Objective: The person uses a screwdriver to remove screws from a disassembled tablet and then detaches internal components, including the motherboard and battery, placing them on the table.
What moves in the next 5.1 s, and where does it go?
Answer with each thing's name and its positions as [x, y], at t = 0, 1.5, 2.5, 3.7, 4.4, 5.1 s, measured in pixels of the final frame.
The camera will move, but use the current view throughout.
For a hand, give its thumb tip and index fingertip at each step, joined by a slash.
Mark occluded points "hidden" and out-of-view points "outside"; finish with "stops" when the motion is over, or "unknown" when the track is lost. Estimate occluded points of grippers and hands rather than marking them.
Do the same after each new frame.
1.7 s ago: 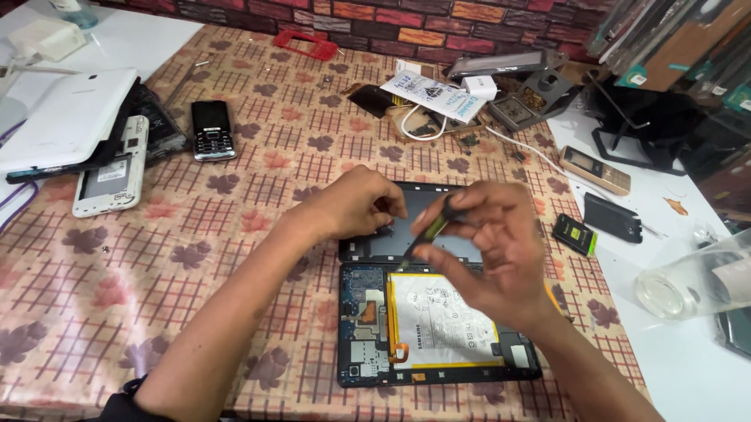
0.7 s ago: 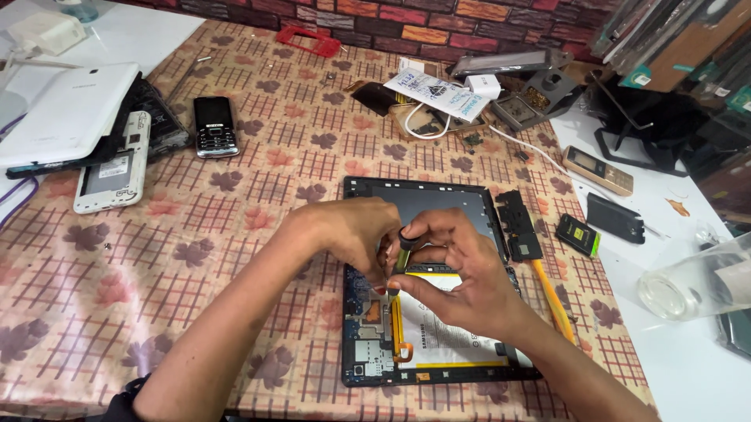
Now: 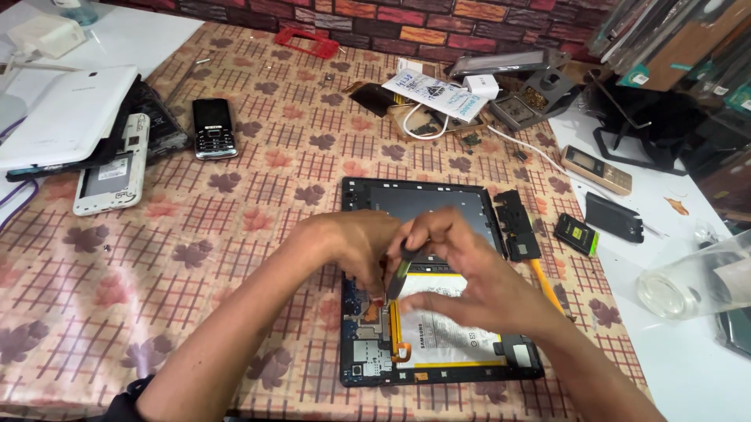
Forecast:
black and green precision screwdriver: [400, 272] [395, 260] [402, 261] [434, 234] [431, 240] [405, 256]
left hand: [375, 299]/[381, 290] [370, 296]/[372, 276] [370, 300]/[372, 278] [381, 316]/[370, 294] [376, 320]/[369, 296] [367, 295]/[375, 284]
right hand: [408, 303]/[416, 250] [391, 278]/[409, 241] [400, 286]/[412, 228] [431, 259]/[459, 201] [430, 265]/[454, 205] [401, 283]/[414, 225]

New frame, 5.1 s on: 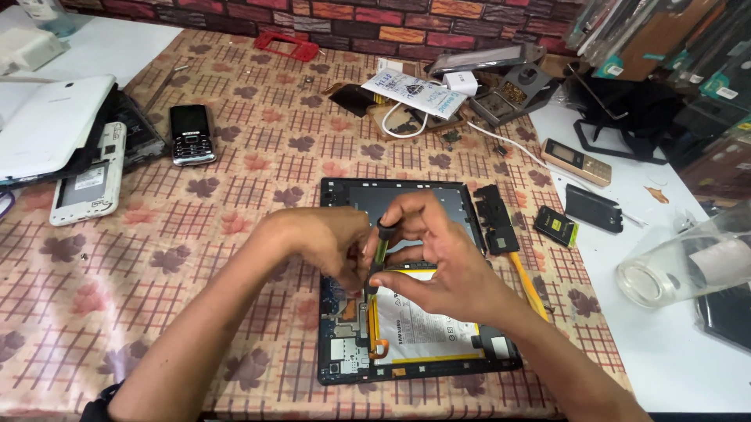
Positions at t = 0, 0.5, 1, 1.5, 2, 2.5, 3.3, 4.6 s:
black and green precision screwdriver: [379, 253] [376, 254] [374, 267] [375, 275] [372, 270] [377, 259] [407, 228] [405, 226]
right hand: [377, 281]/[387, 222] [375, 278]/[387, 223] [369, 294]/[383, 242] [387, 306]/[392, 256] [370, 299]/[385, 250] [382, 278]/[389, 237] [406, 249]/[430, 201] [408, 244]/[427, 197]

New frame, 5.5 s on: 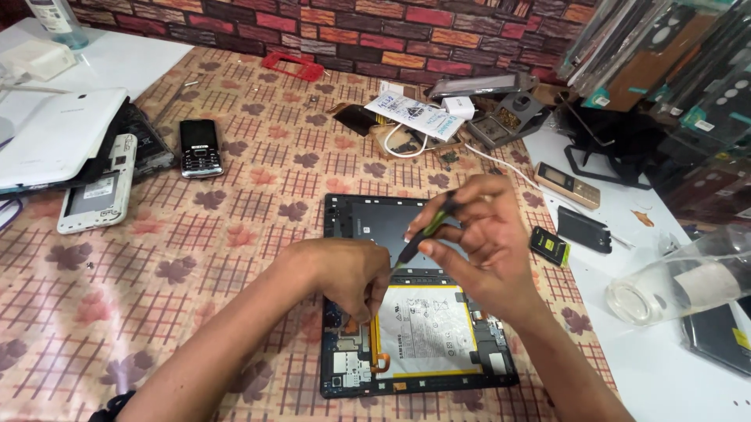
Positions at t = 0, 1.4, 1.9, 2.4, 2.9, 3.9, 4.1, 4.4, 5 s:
black and green precision screwdriver: [429, 227] [356, 313] [354, 321] [352, 326] [363, 307] [359, 335] [353, 347] [353, 349] [358, 340]
left hand: [359, 323]/[363, 311] [359, 211]/[364, 196] [350, 325]/[380, 288] [344, 333]/[369, 310] [348, 344]/[362, 310] [340, 345]/[359, 322] [333, 352]/[363, 324] [348, 340]/[366, 311] [341, 347]/[362, 328]
right hand: [428, 245]/[458, 199] [350, 338]/[361, 288] [346, 349]/[361, 297] [353, 353]/[356, 302] [355, 339]/[370, 281] [351, 361]/[366, 313] [372, 398]/[375, 345] [351, 370]/[357, 330] [365, 357]/[362, 317]

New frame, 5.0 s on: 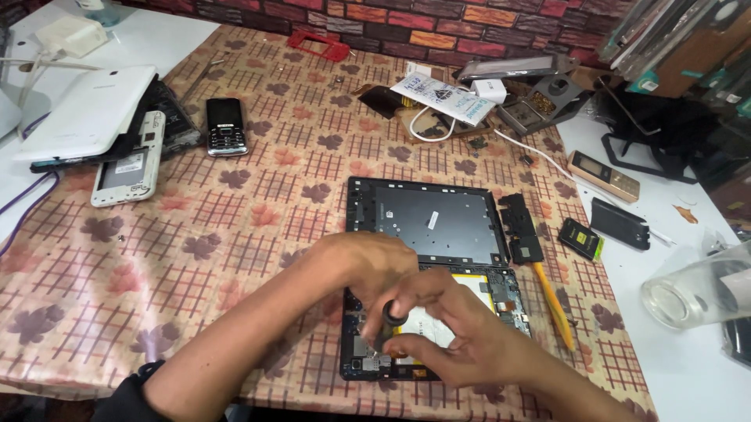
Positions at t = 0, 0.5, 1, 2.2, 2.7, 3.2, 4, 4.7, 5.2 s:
black and green precision screwdriver: [386, 328] [387, 325] [382, 328] [390, 312] [378, 345] [368, 358] [438, 222] [398, 296] [398, 293]
left hand: [365, 334]/[386, 316] [367, 342]/[393, 313] [364, 333]/[381, 315] [366, 343]/[377, 320] [359, 304]/[370, 292] [359, 313]/[367, 294] [367, 323]/[359, 288] [368, 318]/[379, 311] [367, 320]/[379, 309]
right hand: [391, 346]/[392, 306] [397, 342]/[398, 306] [396, 355]/[396, 317] [396, 339]/[397, 290] [378, 361]/[333, 307] [383, 356]/[345, 330] [446, 251]/[430, 192] [395, 328]/[391, 273] [394, 323]/[400, 270]

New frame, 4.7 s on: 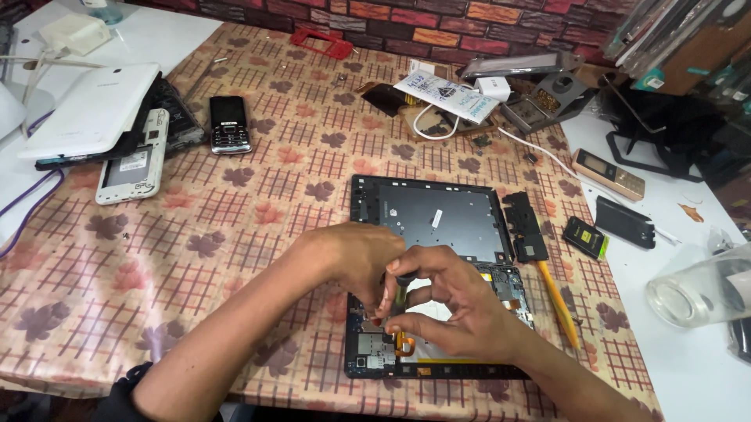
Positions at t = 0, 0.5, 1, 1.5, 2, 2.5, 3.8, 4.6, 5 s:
black and green precision screwdriver: [400, 294] [400, 292] [398, 305] [395, 310] [406, 311] [410, 307] stops
left hand: [369, 317]/[381, 309] [368, 318]/[380, 308] [366, 317]/[381, 307] [371, 327]/[381, 311] [377, 337]/[382, 320] stops
right hand: [396, 326]/[393, 271] [396, 322]/[402, 268] [392, 336]/[400, 281] [392, 341]/[404, 290] [418, 345]/[427, 298] [415, 326]/[430, 285] [410, 326]/[428, 283] [414, 326]/[426, 285] [418, 324]/[434, 283]

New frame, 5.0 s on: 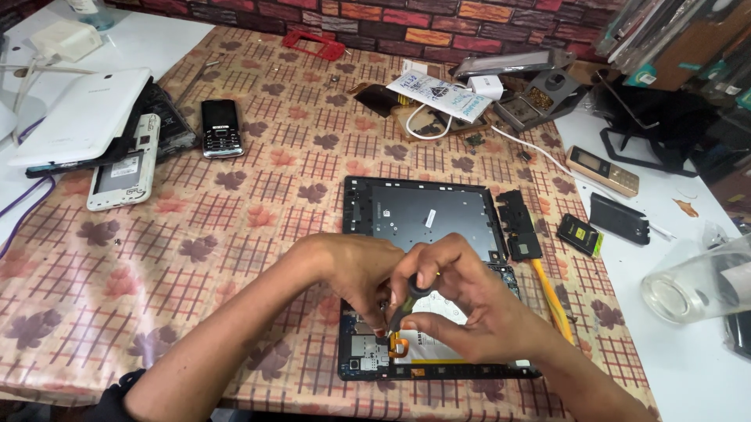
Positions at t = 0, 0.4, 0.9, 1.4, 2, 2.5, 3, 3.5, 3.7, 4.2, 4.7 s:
black and green precision screwdriver: [406, 305] [439, 266] [478, 197] [440, 231] [381, 287] [381, 292] [382, 292] [353, 310] [362, 304] [375, 299] [369, 307]
left hand: [374, 336]/[383, 318] [396, 325]/[405, 319] [410, 244]/[421, 235] [403, 221]/[416, 212] [360, 288]/[371, 277] [359, 296]/[375, 282] [362, 292]/[376, 281] [365, 294]/[387, 275] [358, 306]/[382, 283] [362, 307]/[385, 285] [349, 303]/[372, 282]
right hand: [412, 326]/[426, 285] [439, 283]/[475, 238] [467, 207]/[523, 176] [437, 250]/[483, 205] [383, 310]/[404, 266] [382, 314]/[403, 271] [380, 318]/[399, 269] [363, 332]/[352, 296] [359, 324]/[367, 283] [372, 316]/[392, 277] [375, 327]/[378, 290]

